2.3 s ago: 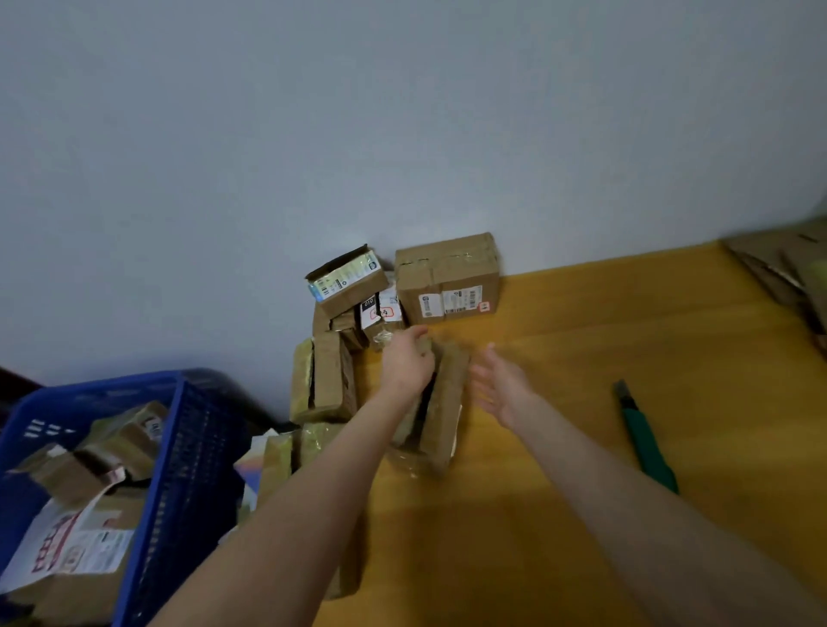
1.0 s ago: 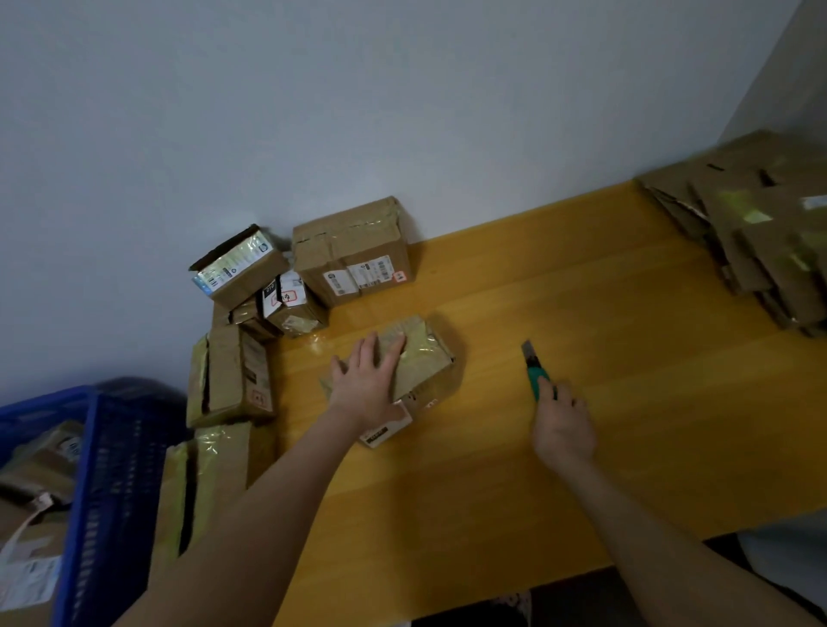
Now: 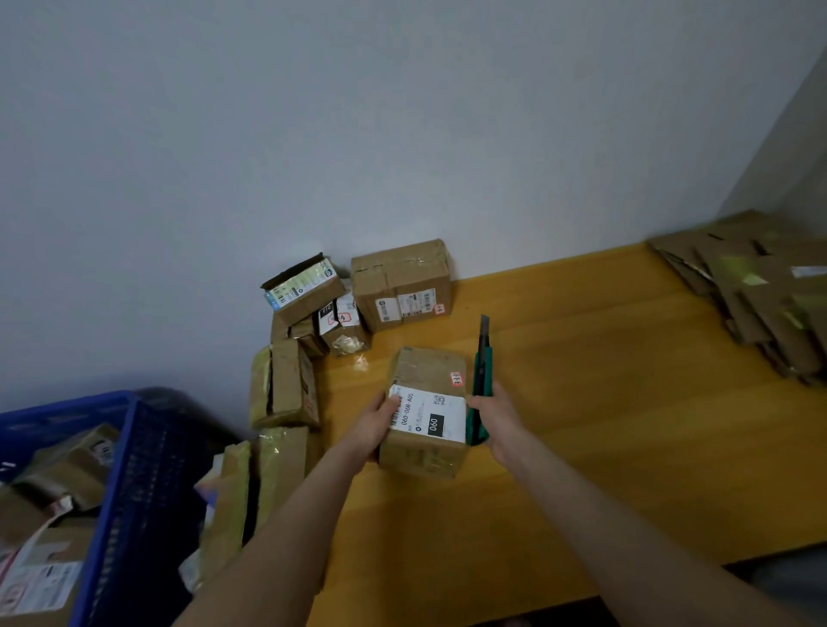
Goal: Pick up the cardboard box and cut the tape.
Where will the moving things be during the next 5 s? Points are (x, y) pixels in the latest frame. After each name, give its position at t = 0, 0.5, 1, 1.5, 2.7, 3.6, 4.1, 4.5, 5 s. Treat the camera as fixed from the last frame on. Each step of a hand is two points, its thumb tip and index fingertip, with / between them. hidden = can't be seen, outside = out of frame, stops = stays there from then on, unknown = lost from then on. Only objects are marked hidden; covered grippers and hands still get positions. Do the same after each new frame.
small taped cardboard box marked #10: (426, 411) (422, 423) (401, 417) (394, 399) (401, 386) (400, 387) (404, 401) (435, 438) (435, 437)
green utility knife: (482, 381) (482, 418) (464, 405) (465, 393) (496, 397) (489, 418) (517, 430) (488, 437) (496, 429)
left hand: (396, 392)/(395, 391) (425, 428)/(415, 391) (402, 414)/(387, 385) (418, 415)/(381, 359) (423, 417)/(411, 348) (423, 421)/(411, 349) (436, 410)/(401, 353) (445, 407)/(431, 400) (442, 408)/(415, 400)
right hand: (464, 398)/(471, 380) (472, 432)/(477, 425) (455, 412)/(455, 411) (456, 414)/(460, 402) (488, 405)/(485, 375) (485, 425)/(483, 388) (501, 418)/(509, 400) (476, 425)/(497, 427) (482, 420)/(502, 415)

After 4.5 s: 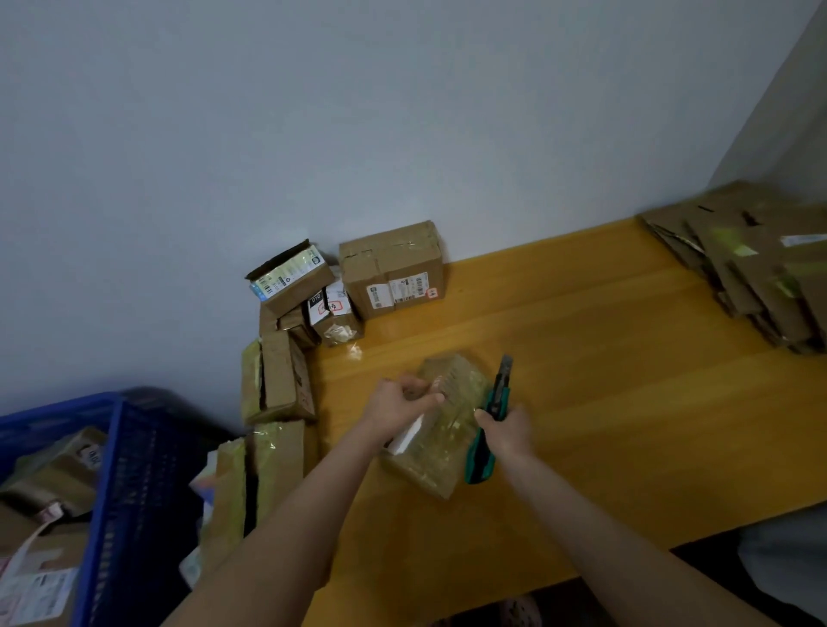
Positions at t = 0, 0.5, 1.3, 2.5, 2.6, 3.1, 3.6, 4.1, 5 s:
small taped cardboard box marked #10: (435, 424) (435, 423) (435, 402) (431, 387) (431, 388) (431, 386) (426, 387) (412, 383) (405, 391)
green utility knife: (490, 421) (499, 412) (481, 372) (481, 416) (481, 418) (462, 401) (455, 416) (488, 411) (494, 397)
left hand: (444, 393)/(429, 387) (441, 394)/(412, 387) (424, 363)/(400, 324) (417, 358)/(409, 329) (415, 357)/(408, 328) (410, 354)/(403, 331) (401, 352)/(388, 336) (375, 355)/(351, 341) (453, 424)/(445, 339)
right hand: (476, 409)/(497, 410) (482, 404)/(501, 398) (466, 375)/(476, 357) (471, 420)/(480, 388) (471, 422)/(480, 387) (455, 405)/(456, 366) (453, 427)/(453, 399) (483, 403)/(486, 403) (487, 391)/(488, 387)

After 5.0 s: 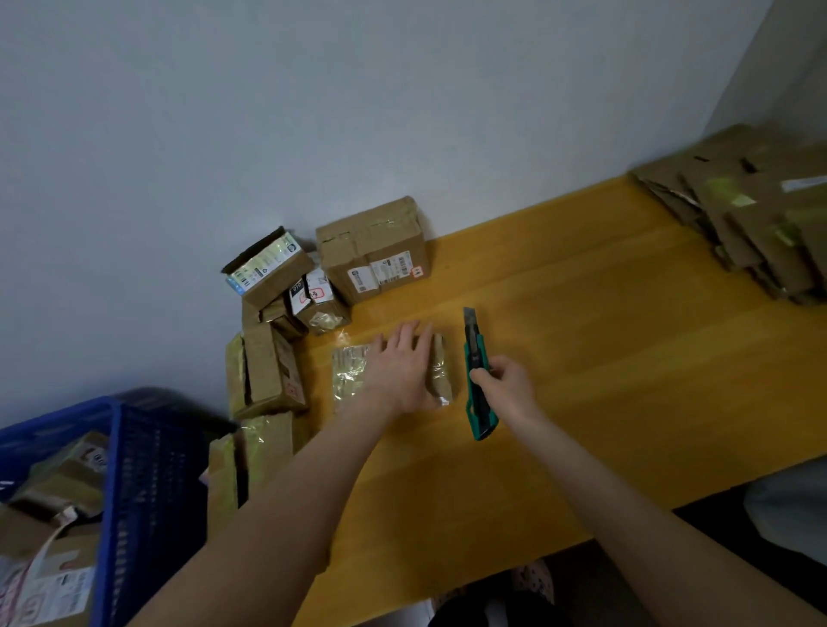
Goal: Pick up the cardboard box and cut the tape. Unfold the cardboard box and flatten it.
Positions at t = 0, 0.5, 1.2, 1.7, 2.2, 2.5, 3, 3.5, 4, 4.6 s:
small taped cardboard box marked #10: (390, 375) (391, 378) (390, 378) (389, 377) (412, 394) (406, 393) (418, 397) (412, 399) (439, 380) (429, 365)
green utility knife: (478, 375) (499, 422) (500, 393) (506, 418) (520, 384) (495, 365) (512, 403) stops
left hand: (441, 405)/(428, 318) (440, 410)/(428, 328) (437, 407)/(422, 328) (439, 402)/(420, 326) (429, 375)/(389, 327) (396, 398)/(374, 344) (419, 395)/(388, 347) (396, 376)/(387, 376) (416, 358)/(410, 376) (388, 333)/(393, 351)
right hand: (473, 369)/(474, 364) (476, 410)/(482, 384) (483, 399)/(482, 367) (485, 418)/(484, 387) (511, 386)/(521, 360) (488, 371)/(500, 356) (429, 397)/(433, 401) (437, 403)/(442, 406) (438, 373)/(498, 363) (475, 359)/(521, 298)

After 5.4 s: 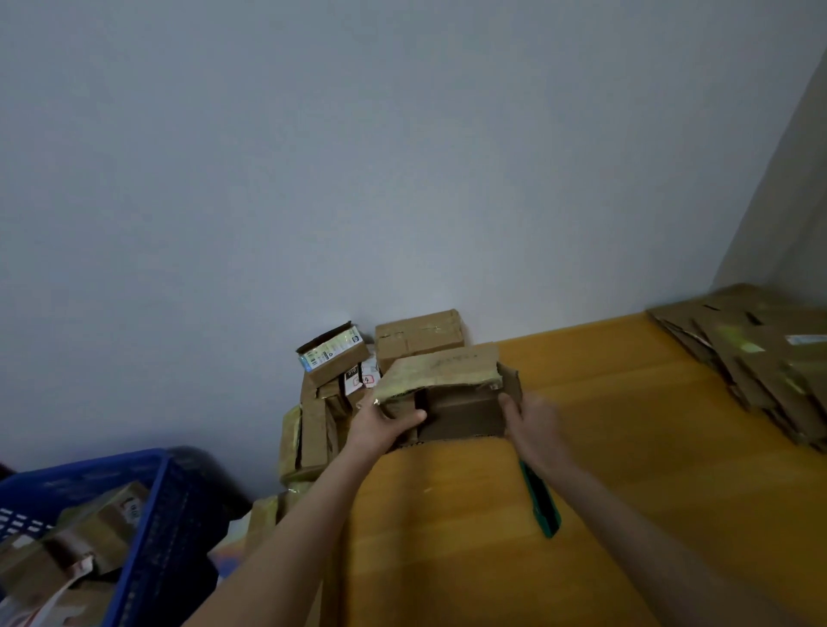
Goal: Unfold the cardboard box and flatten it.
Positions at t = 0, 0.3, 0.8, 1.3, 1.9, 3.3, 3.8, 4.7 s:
small taped cardboard box marked #10: (446, 393) (454, 401) (433, 400) (459, 429) (477, 423) (477, 401) (457, 427) (468, 493)
left hand: (425, 412)/(391, 386) (404, 420)/(402, 402) (396, 400)/(401, 402) (399, 379)/(411, 376) (427, 428)/(435, 428) (390, 386)/(409, 398) (388, 435)/(384, 415) (441, 472)/(431, 436)
right hand: (500, 392)/(501, 415) (513, 402)/(504, 399) (530, 459)/(497, 422) (489, 442)/(496, 393) (492, 429)/(508, 431) (535, 411)/(523, 402) (534, 417)/(530, 431) (472, 488)/(475, 446)

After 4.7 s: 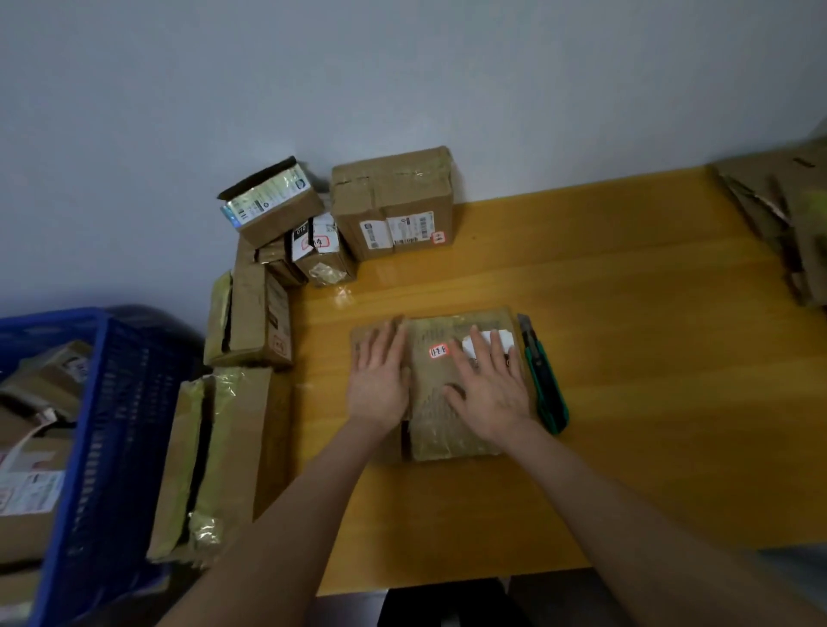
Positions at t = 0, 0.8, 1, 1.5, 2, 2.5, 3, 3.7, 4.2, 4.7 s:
small taped cardboard box marked #10: (437, 385) (434, 384) (434, 384) (434, 396) (430, 382) (435, 389) (528, 277) outside outside outside
left hand: (406, 362)/(398, 319) (432, 388)/(423, 351) (432, 387)/(423, 350) (387, 392)/(364, 348) (387, 376)/(353, 370) (390, 403)/(361, 402) (439, 292)/(417, 285) (788, 217)/(761, 211) outside (809, 240)/(804, 180)
right hand: (442, 381)/(452, 333) (438, 384)/(442, 348) (437, 385)/(442, 346) (477, 406)/(500, 358) (486, 393)/(504, 338) (490, 401)/(539, 369) (587, 320)/(657, 284) outside outside outside

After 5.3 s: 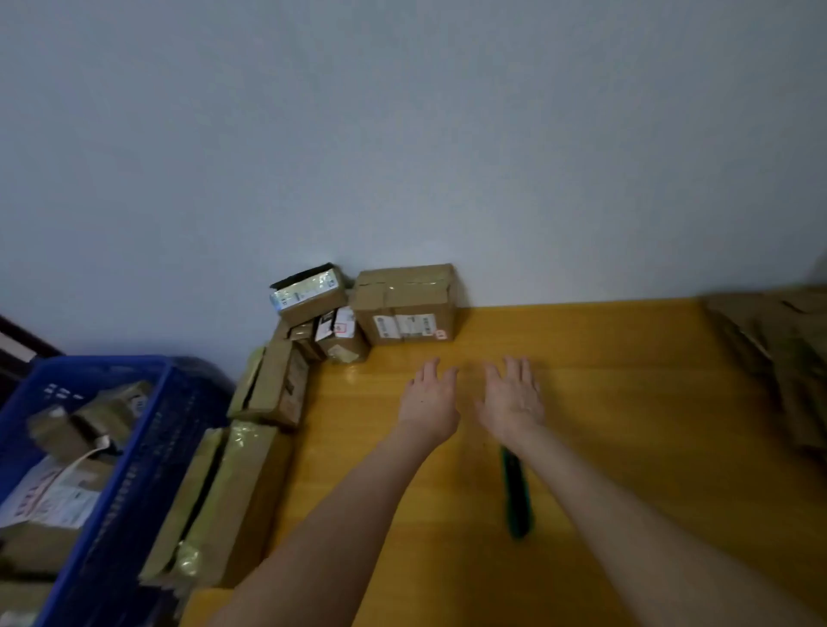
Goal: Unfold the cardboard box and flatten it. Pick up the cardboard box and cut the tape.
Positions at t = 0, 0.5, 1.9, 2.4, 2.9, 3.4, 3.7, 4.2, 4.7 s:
green utility knife: (516, 489) (516, 489) (516, 489) (516, 489) (508, 455) (487, 475) (455, 452) (457, 486) (464, 503)
long cardboard box with yellow tape and barcode label: (222, 504) (229, 504) (433, 402) (410, 425) (404, 431) (396, 440) (383, 429) (385, 423) (388, 438)
left hand: (453, 405)/(452, 361) (275, 437)/(254, 400) (348, 385)/(365, 378) (355, 459)/(353, 420) (425, 469)/(388, 393) (392, 470)/(387, 390) (366, 483)/(377, 389) (391, 464)/(394, 374) (382, 501)/(398, 404)
right hand: (474, 393)/(486, 358) (313, 448)/(330, 414) (448, 400)/(433, 420) (410, 476)/(415, 453) (484, 483)/(501, 451) (471, 477)/(488, 481) (444, 439)/(448, 446) (441, 471)/(455, 458) (453, 495)/(468, 467)

